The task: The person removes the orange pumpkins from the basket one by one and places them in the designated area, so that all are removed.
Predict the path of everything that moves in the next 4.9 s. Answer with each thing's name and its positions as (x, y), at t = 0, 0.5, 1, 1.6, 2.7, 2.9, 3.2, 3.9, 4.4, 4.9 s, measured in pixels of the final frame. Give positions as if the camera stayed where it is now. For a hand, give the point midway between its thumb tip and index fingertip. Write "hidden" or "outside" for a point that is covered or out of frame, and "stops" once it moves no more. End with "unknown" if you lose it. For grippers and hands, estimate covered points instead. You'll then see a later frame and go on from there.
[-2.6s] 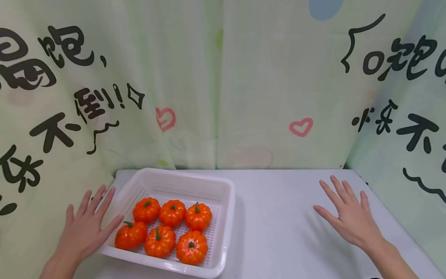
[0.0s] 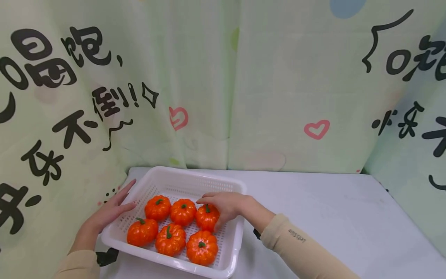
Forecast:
small orange pumpkin: (208, 217) (206, 218) (207, 211) (231, 183) (263, 203) (263, 208) (262, 209) (266, 212) stops
right hand: (211, 215) (210, 218) (211, 210) (234, 183) (265, 201) (265, 205) (264, 207) (269, 194) (262, 180) (234, 181)

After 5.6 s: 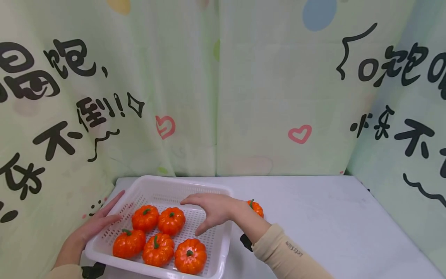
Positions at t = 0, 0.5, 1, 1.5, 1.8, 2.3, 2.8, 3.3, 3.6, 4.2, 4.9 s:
small orange pumpkin: (190, 257) (190, 257) (189, 256) (188, 256) (189, 241) (205, 208) (251, 192) (275, 201) (278, 208) (277, 214) (276, 214)
right hand: (195, 216) (191, 240) (192, 252) (193, 254) (193, 241) (209, 208) (252, 192) (275, 200) (280, 206) (278, 210) (276, 194)

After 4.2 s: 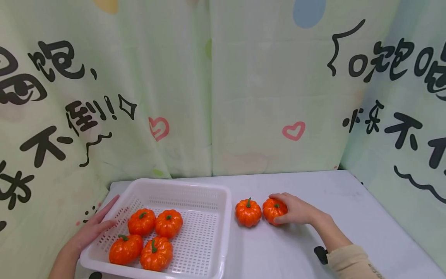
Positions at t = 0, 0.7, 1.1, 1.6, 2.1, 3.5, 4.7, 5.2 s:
small orange pumpkin: (169, 223) (169, 223) (169, 223) (169, 223) (169, 223) (167, 224) (169, 206) (200, 181)
right hand: (275, 207) (273, 191) (256, 184) (223, 177) (195, 186) (171, 221) (174, 206) (203, 182)

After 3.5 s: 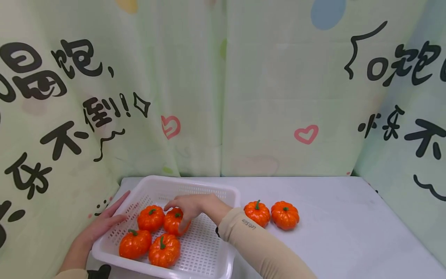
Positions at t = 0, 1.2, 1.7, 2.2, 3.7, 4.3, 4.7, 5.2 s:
small orange pumpkin: (176, 222) (178, 204) (209, 181) (248, 175) (309, 204) (311, 214) stops
right hand: (179, 220) (183, 205) (213, 182) (250, 175) (308, 204) (311, 212) (311, 213) (307, 203)

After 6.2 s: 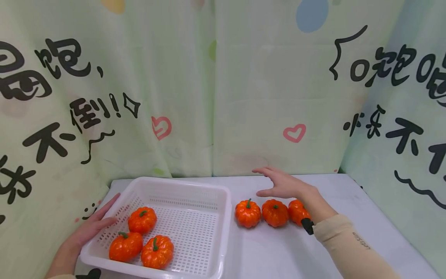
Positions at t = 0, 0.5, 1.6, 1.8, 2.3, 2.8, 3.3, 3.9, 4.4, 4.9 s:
small orange pumpkin: (157, 252) (157, 252) (157, 252) (157, 252) (154, 253) (155, 254) (153, 242) (174, 206) (215, 196) (244, 212)
right hand: (259, 182) (232, 176) (163, 214) (157, 227) (160, 252) (161, 254) (161, 241) (179, 207) (219, 196) (246, 211)

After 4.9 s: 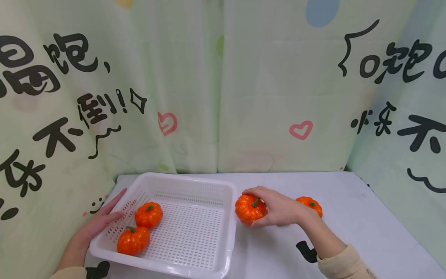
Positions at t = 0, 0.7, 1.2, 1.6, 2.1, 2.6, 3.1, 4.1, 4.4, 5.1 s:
small orange pumpkin: (250, 208) (259, 233) (259, 239) stops
right hand: (252, 208) (260, 231) (258, 237) (258, 236) (265, 221) (256, 206) (233, 190) (182, 185) (172, 189) (153, 206)

